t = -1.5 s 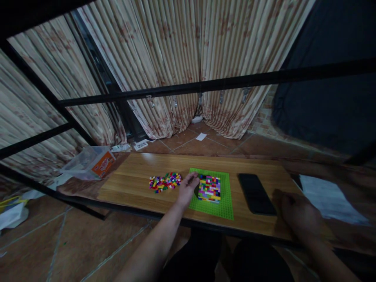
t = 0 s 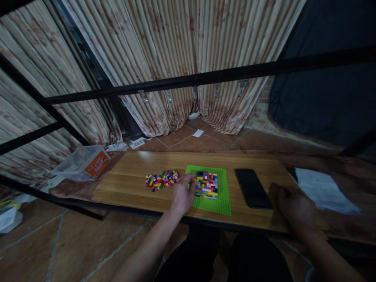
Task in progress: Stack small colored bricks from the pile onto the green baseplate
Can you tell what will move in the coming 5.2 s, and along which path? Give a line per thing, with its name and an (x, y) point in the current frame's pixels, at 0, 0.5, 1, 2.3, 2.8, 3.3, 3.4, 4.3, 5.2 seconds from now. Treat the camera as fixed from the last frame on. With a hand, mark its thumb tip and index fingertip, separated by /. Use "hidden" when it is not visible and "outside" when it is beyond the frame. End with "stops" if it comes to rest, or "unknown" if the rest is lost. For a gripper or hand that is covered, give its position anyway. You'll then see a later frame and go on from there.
small toy brick: (194, 180) (204, 178) (203, 178) hidden hidden hidden hidden hidden hidden
small toy brick: hidden hidden hidden hidden (189, 176) (205, 176) (206, 176) (204, 176) hidden
left hand: (194, 183)/(197, 177) (204, 180)/(208, 181) (203, 179)/(208, 181) (175, 177)/(178, 178) (190, 177)/(194, 176) (206, 179)/(208, 179) (207, 179)/(209, 179) (205, 179)/(205, 173) (158, 189)/(158, 181)

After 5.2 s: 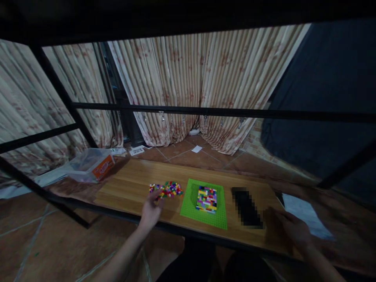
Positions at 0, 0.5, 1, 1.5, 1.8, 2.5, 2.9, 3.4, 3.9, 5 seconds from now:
small dark toy brick: hidden hidden hidden hidden (175, 194) (176, 195) (182, 198) (205, 193) (212, 192) (212, 191)
left hand: (163, 198)/(163, 191) (141, 184)/(144, 180) (142, 182)/(142, 180) stops
right hand: (277, 215)/(276, 215) (222, 208)/(220, 207) (169, 184)/(164, 185) (167, 183)/(164, 185) (175, 195)/(175, 194) (178, 197)/(176, 196) (182, 196)/(183, 197) (204, 195)/(207, 192) (212, 192)/(212, 192) (211, 191)/(213, 190)

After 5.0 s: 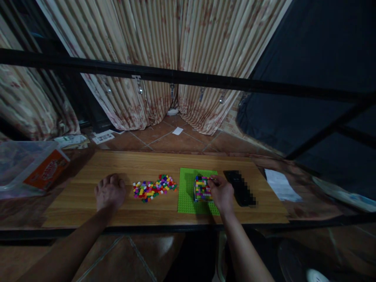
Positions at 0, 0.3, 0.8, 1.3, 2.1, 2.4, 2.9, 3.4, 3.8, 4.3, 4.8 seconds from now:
small green toy brick: (175, 187) (175, 187) (175, 187) (173, 188) (202, 192) (209, 189) (210, 186) (207, 182) stops
right hand: (210, 180)/(209, 178) (209, 180)/(209, 177) (211, 181)/(210, 179) (173, 191)/(169, 186) (203, 196)/(199, 192) (211, 192)/(207, 188) (211, 187)/(209, 185) (208, 183)/(206, 182) (212, 183)/(209, 181) stops

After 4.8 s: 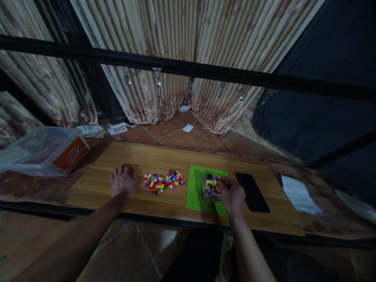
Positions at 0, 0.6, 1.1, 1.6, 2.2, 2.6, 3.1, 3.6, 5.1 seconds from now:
small red toy brick: hidden (183, 186) (184, 185) (223, 186) (221, 182) (221, 181) (221, 180) (223, 180) hidden
right hand: (221, 182)/(221, 179) (184, 188)/(184, 186) (187, 188)/(184, 189) (222, 186)/(221, 184) (222, 181)/(220, 179) (223, 182)/(219, 179) (223, 181)/(221, 179) (221, 180)/(221, 177) (183, 185)/(179, 184)

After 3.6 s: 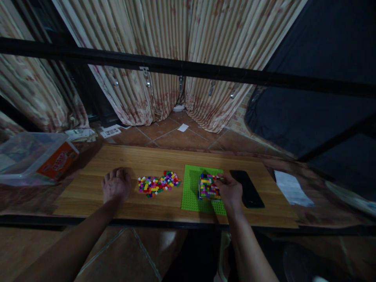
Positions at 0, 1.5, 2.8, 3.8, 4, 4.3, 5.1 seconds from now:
small toy brick: hidden (176, 184) (216, 180) (218, 180) (218, 181) (218, 180) hidden
right hand: (215, 179)/(216, 176) (178, 187)/(174, 185) (218, 180)/(215, 179) (219, 181)/(218, 178) (218, 180)/(218, 177) (218, 180)/(219, 176) (182, 185)/(176, 182)

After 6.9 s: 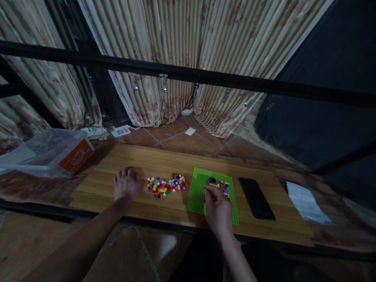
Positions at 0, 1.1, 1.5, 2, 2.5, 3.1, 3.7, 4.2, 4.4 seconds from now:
small toy brick: (206, 189) (228, 187) (228, 186) hidden hidden hidden hidden hidden hidden
small toy brick: hidden hidden hidden hidden (185, 187) (194, 190) (230, 190) stops
right hand: (207, 191)/(204, 188) (227, 188)/(229, 184) (226, 188)/(229, 184) (223, 188)/(224, 185) (186, 190)/(181, 187) (195, 191)/(192, 190) (230, 188)/(229, 189) stops

